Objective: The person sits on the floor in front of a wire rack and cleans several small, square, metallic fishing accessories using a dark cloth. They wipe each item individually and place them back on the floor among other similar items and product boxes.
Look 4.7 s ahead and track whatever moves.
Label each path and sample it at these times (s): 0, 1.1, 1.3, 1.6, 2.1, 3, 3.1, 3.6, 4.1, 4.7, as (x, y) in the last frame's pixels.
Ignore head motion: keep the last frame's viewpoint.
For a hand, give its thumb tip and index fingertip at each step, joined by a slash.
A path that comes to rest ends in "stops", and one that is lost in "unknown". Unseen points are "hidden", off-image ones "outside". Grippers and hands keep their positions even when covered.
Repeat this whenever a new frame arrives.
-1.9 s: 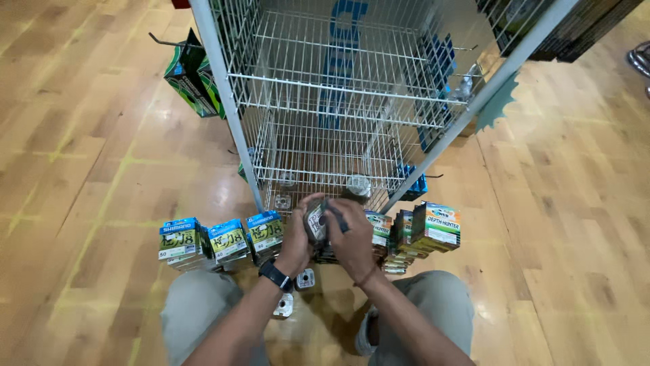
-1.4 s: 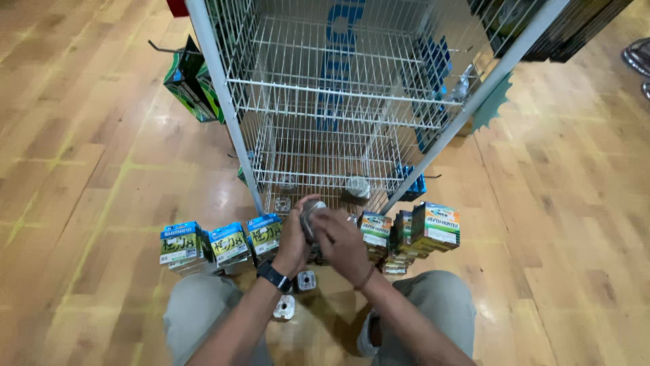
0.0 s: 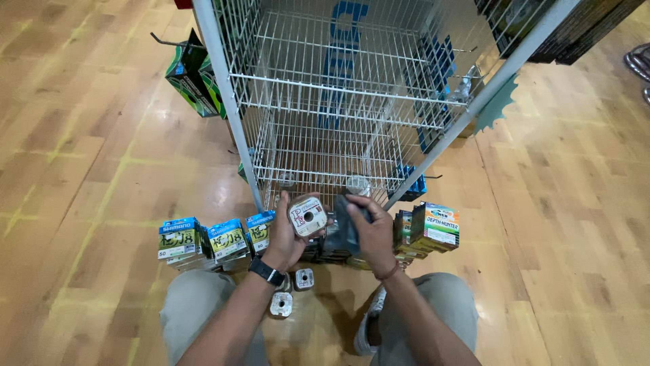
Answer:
stack of clear square fishing line spools: (308, 217) (314, 217) (315, 214) (318, 213) (319, 220) (318, 218) (320, 218) (320, 216) (321, 220) (312, 217)
dark blue-grey cloth: (346, 224) (324, 214) (322, 233) (320, 240) (330, 228) (334, 224) (345, 218) (313, 234) (332, 226) (323, 214)
left hand: (285, 194)/(319, 194) (321, 219)/(320, 196) (313, 215)/(320, 194) (320, 217)/(320, 196) (314, 225)/(326, 201) (327, 222)/(325, 201) (331, 223)/(326, 201) (315, 215)/(311, 201) (321, 218)/(326, 203) (321, 220)/(319, 205)
right hand: (348, 205)/(347, 196) (328, 223)/(319, 216) (327, 220)/(317, 215) (322, 230)/(312, 228) (333, 214)/(328, 211) (339, 211)/(330, 204) (353, 206)/(346, 197) (308, 240)/(297, 234) (338, 215)/(330, 206) (331, 216)/(324, 206)

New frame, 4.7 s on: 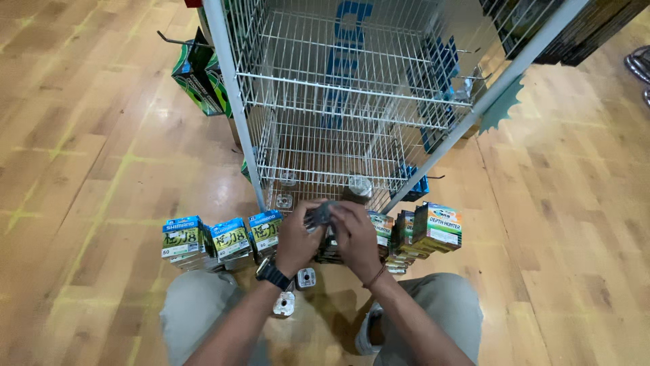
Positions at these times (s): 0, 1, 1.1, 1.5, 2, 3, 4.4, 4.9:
stack of clear square fishing line spools: (316, 217) (321, 223) (320, 224) (325, 225) (330, 223) (324, 218) (322, 225) (324, 221)
dark blue-grey cloth: (327, 213) (329, 219) (328, 216) (335, 229) (344, 226) (352, 222) (330, 234) (332, 228)
left hand: (324, 219)/(323, 204) (329, 224)/(329, 209) (330, 224)/(330, 211) (329, 225)/(328, 216) (332, 225)/(331, 212) (332, 221)/(324, 208) (319, 231)/(326, 197) (320, 235)/(327, 200)
right hand: (335, 216)/(328, 205) (325, 225)/(319, 222) (326, 220)/(321, 217) (339, 216)/(332, 216) (352, 209)/(343, 208) (364, 203)/(357, 194) (316, 228)/(320, 217) (317, 231)/(317, 226)

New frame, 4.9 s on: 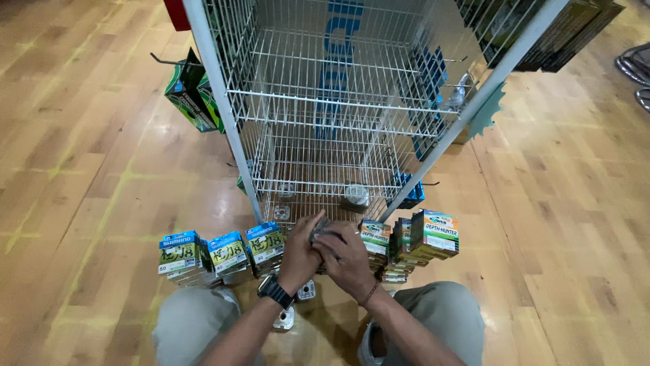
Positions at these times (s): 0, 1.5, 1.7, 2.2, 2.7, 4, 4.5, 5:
stack of clear square fishing line spools: (320, 230) (321, 232) (316, 243) (319, 243) (321, 233) (322, 229) (322, 232) (328, 241)
dark blue-grey cloth: (327, 237) hidden (322, 253) (339, 241) (338, 265) (317, 240) (329, 247) (344, 256)
left hand: (316, 244)/(322, 209) (320, 243)/(330, 212) (315, 242)/(330, 213) (326, 243)/(334, 216) (334, 237)/(325, 223) (317, 239)/(317, 230) (321, 241)/(317, 231) (328, 243)/(323, 240)
right hand: (312, 241)/(312, 235) (314, 241)/(309, 241) (322, 234)/(318, 233) (328, 231)/(324, 230) (341, 225)/(336, 222) (311, 245)/(310, 244) (317, 239)/(318, 239) (339, 220)/(339, 219)

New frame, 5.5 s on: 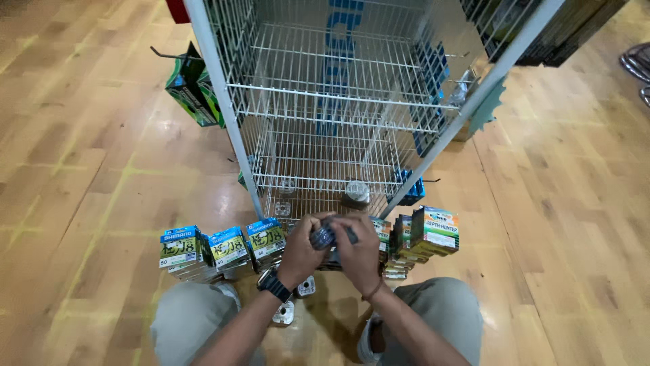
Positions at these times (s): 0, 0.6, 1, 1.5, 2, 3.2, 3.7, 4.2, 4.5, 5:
dark blue-grey cloth: (343, 234) (348, 234) (335, 258) (344, 226) (341, 233) (329, 240) (345, 235) (323, 239) (341, 234) (341, 226)
left hand: (330, 236)/(320, 233) (331, 235)/(318, 233) (331, 231)/(317, 225) (324, 239)/(319, 216) (326, 236)/(327, 204) (322, 231)/(326, 206) (331, 234)/(334, 207) stops
right hand: (332, 223)/(332, 221) (334, 220)/(332, 221) (345, 216)/(343, 218) (335, 223)/(342, 212) (335, 219)/(339, 217) (313, 234)/(320, 234) (340, 212)/(343, 211) (304, 239)/(309, 236) (335, 212)/(335, 212) (331, 219)/(335, 218)

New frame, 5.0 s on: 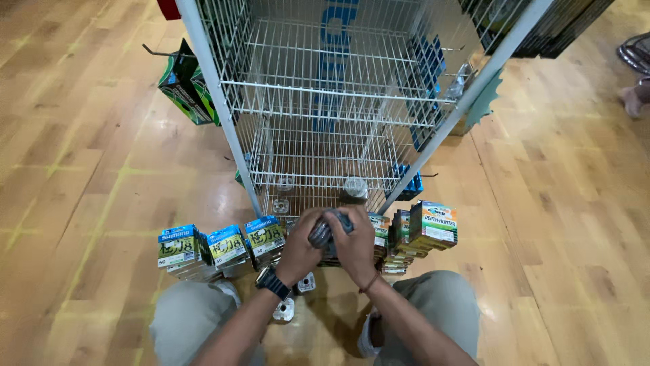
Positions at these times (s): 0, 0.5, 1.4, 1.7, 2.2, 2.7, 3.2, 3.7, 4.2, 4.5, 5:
dark blue-grey cloth: (339, 223) (341, 223) (338, 224) (326, 233) (332, 248) (319, 234) (315, 233) (325, 239) (343, 235) (339, 227) (337, 221)
left hand: (324, 232)/(332, 209) (325, 235)/(331, 208) (325, 237)/(329, 207) (322, 236)/(329, 205) (325, 229)/(323, 208) (319, 235)/(316, 202) (322, 234)/(320, 206) (320, 236)/(317, 201) (324, 236)/(322, 211) (330, 237)/(322, 217) (296, 210)/(324, 203)
right hand: (329, 215)/(333, 214) (329, 215)/(334, 217) (331, 217)/(332, 218) (320, 224)/(321, 224) (344, 210)/(340, 214) (308, 241)/(312, 234) (303, 240)/(307, 237) (311, 229)/(313, 230) (339, 218)/(338, 217) (328, 220)/(331, 217) (331, 217)/(334, 207)

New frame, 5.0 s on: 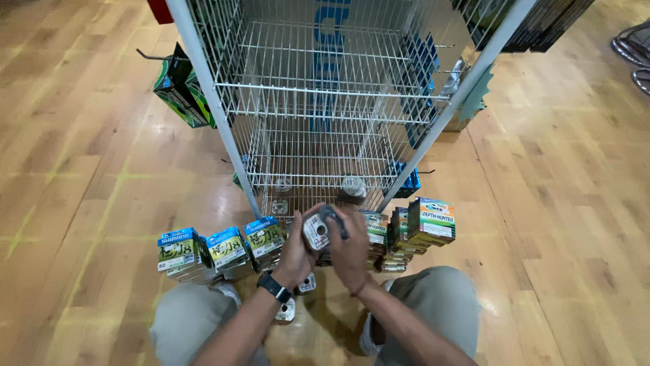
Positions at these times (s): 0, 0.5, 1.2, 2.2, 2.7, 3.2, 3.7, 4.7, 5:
stack of clear square fishing line spools: (317, 231) (308, 230) (298, 227) (305, 225) (298, 220) (301, 228) (307, 233) (307, 223) (300, 234)
dark blue-grey cloth: (335, 221) (317, 224) (326, 241) (310, 235) (324, 236) (335, 228) (323, 240) (300, 238) (313, 237)
left hand: (294, 211)/(322, 203) (294, 209)/(319, 204) (273, 209)/(301, 211) (296, 205)/(315, 207) (277, 204)/(299, 195) (283, 205)/(307, 202) (294, 207)/(313, 205) (293, 208)/(313, 217) (288, 209)/(309, 220)
right hand: (329, 217)/(332, 207) (312, 226)/(310, 219) (319, 233)/(319, 226) (305, 229)/(301, 221) (315, 231)/(310, 225) (332, 222)/(326, 215) (316, 229)/(314, 219) (304, 245)/(287, 240) (314, 244)/(306, 246)

